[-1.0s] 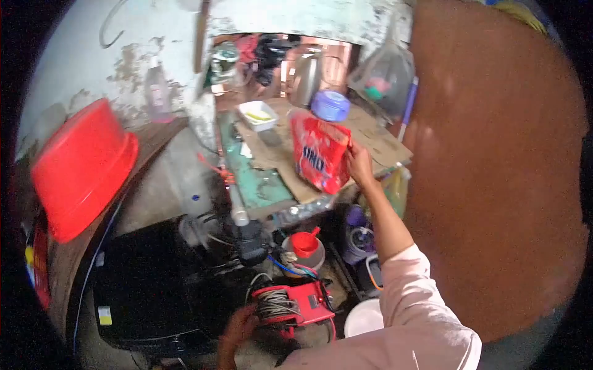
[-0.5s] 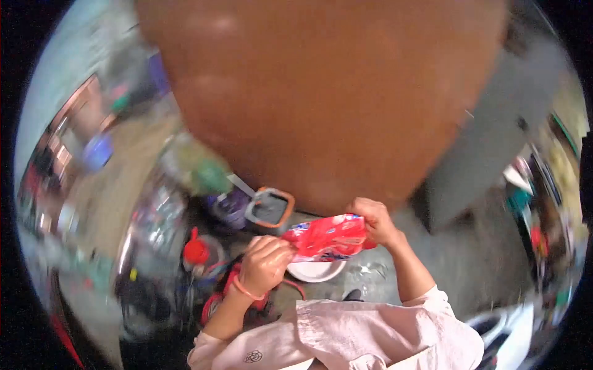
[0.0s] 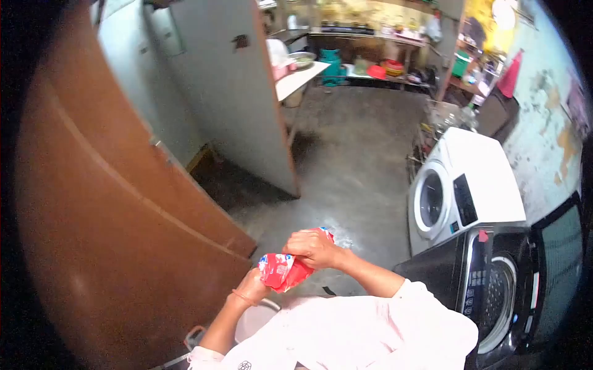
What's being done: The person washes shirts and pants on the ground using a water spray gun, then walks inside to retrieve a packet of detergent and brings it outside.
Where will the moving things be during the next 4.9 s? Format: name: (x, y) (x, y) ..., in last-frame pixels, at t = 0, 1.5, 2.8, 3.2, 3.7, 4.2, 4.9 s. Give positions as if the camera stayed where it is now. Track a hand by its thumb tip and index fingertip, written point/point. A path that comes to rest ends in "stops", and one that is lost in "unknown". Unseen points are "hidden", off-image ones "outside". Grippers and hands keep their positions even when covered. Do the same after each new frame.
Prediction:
red OMO detergent packet: (291, 266) (394, 73) (483, 90) (498, 99) (513, 108) (528, 119) (554, 138)
left hand: (281, 273)/(281, 271) (383, 76)/(382, 77) (478, 87)/(478, 88) (495, 96)/(495, 96) (510, 105)/(510, 104) (526, 118)/(525, 117) (552, 136)/(552, 135)
right hand: (299, 246)/(293, 242) (402, 71)/(401, 70) (490, 96)/(490, 95) (509, 109)/(509, 110) (533, 125)/(532, 125) (545, 136)/(544, 137) (565, 166)/(564, 167)

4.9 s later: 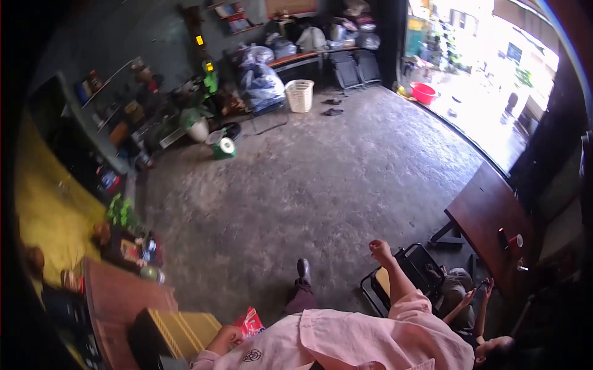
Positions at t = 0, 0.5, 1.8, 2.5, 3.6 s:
red OMO detergent packet: (248, 324) (280, 190) (403, 86) (422, 82) (420, 98)
left hand: (245, 337)/(244, 339) (272, 201)/(271, 201) (399, 87)/(398, 87) (420, 83)/(421, 84) (420, 96)/(420, 96)
right hand: (370, 246)/(369, 247) (395, 254)/(394, 258) (456, 135)/(457, 138) (464, 93)/(464, 94) (471, 101)/(471, 103)

